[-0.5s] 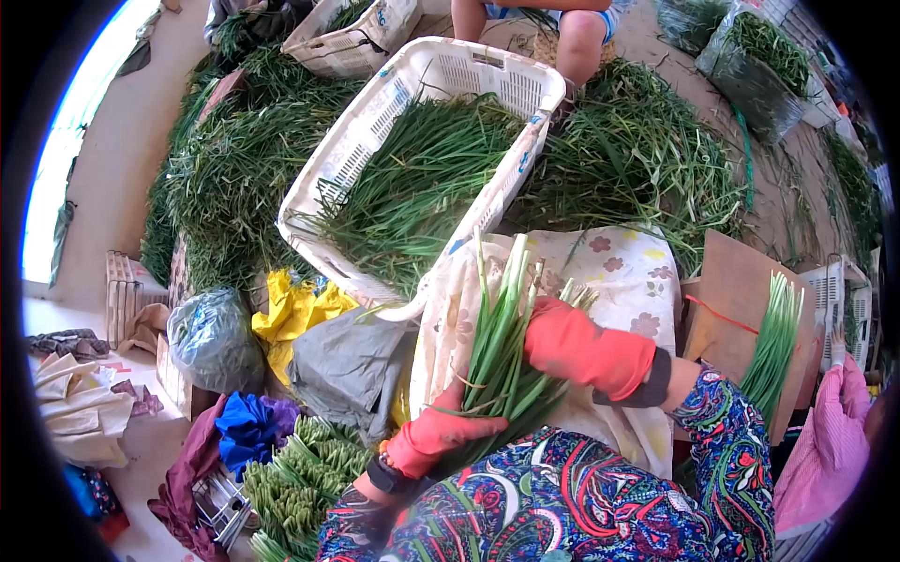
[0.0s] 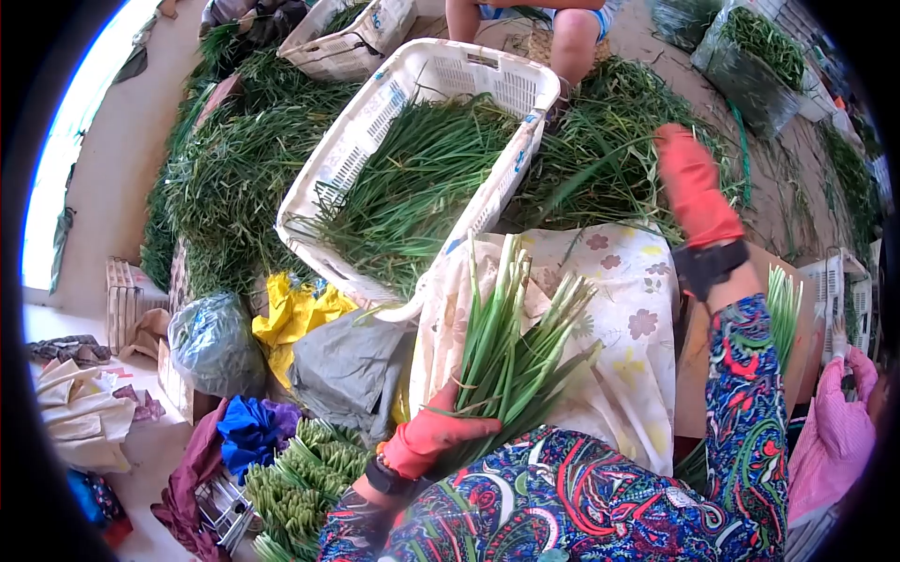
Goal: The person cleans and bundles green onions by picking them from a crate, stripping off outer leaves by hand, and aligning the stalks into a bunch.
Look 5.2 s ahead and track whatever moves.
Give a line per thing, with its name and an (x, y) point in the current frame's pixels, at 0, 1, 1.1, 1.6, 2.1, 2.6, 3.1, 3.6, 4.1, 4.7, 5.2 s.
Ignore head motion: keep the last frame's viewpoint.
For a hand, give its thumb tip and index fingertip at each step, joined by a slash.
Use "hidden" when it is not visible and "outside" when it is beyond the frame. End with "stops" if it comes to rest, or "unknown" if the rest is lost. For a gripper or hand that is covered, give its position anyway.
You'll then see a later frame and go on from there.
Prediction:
left hand: (498, 430)/(490, 360) (498, 412)/(490, 355) (498, 411)/(492, 354) (478, 418)/(473, 370) (489, 420)/(488, 380) (481, 416)/(483, 378) (473, 414)/(476, 389) (460, 406)/(473, 395) (482, 413)/(479, 374) (481, 404)/(479, 371) (473, 414)/(485, 405)
right hand: (654, 152)/(660, 141) (516, 313)/(510, 322) (520, 305)/(512, 315) (687, 134)/(678, 130) (533, 300)/(520, 300) (624, 161)/(612, 167) (572, 204)/(557, 219) (576, 283)/(571, 244) (524, 306)/(521, 306) (549, 292)/(559, 281) (606, 193)/(600, 192)

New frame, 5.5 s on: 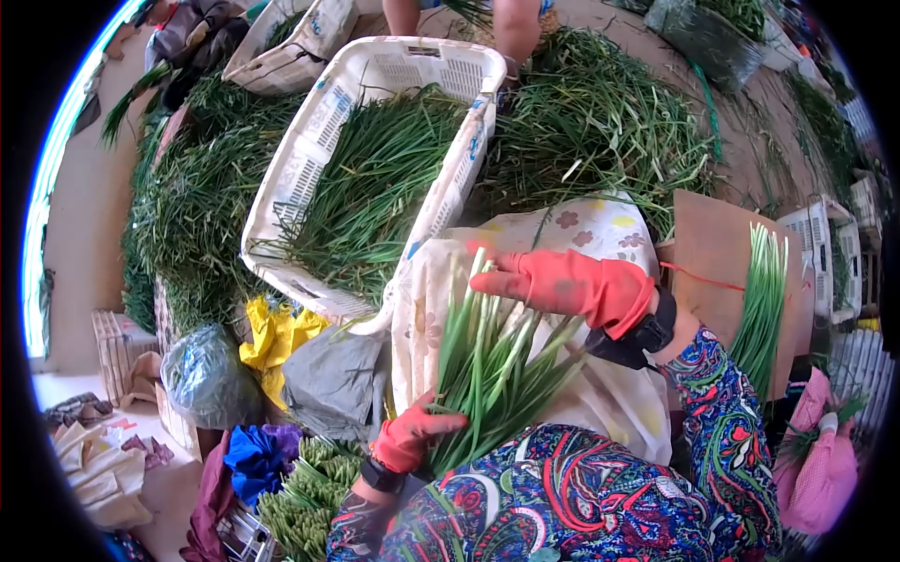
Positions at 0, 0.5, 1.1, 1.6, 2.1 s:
bunch of green onions: (495, 365) (487, 365) (475, 362) stops
left hand: (457, 420)/(456, 394) (446, 412)/(456, 401) (463, 420)/(455, 379) (444, 417)/(440, 385) (443, 418)/(443, 393)
right hand: (519, 209)/(502, 183) (549, 329)/(536, 300) (504, 411)/(522, 403) (526, 336)/(513, 329) (506, 303)/(505, 272)

